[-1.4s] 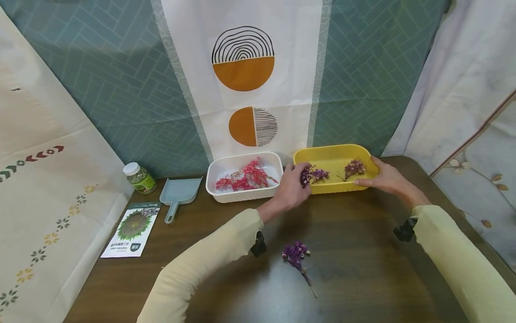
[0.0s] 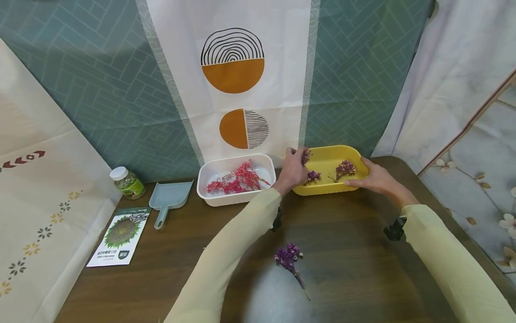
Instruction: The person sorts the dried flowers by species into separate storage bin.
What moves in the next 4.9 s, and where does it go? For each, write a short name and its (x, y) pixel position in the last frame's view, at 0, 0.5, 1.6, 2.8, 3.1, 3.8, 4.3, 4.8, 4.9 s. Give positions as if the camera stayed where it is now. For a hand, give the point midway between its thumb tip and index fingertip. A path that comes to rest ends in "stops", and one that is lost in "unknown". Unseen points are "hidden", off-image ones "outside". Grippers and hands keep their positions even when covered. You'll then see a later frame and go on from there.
long-stemmed purple dried flower sprig: (289, 258) (289, 258) (289, 258) (289, 258) (290, 256) (290, 255) (294, 244) (302, 222) (304, 218)
left hand: (303, 159) (304, 161) (289, 218) (292, 253) (291, 259) (289, 258) (294, 244) (302, 223) (304, 220)

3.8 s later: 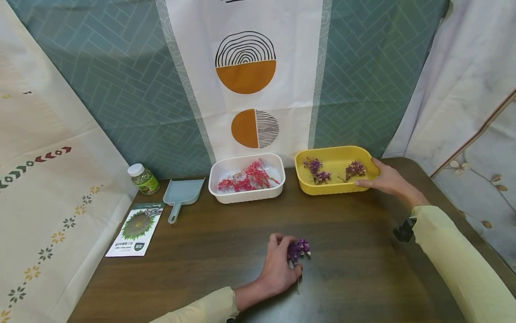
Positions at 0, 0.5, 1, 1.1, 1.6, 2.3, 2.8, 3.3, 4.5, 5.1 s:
long-stemmed purple dried flower sprig: (298, 252) (303, 241) (311, 220) (312, 216) (317, 205) (324, 185) (326, 175) (329, 166) (343, 157) (336, 167)
left hand: (297, 255) (302, 241) (311, 221) (312, 218) (316, 207) (323, 188) (324, 176) (328, 167) (340, 158) (343, 161)

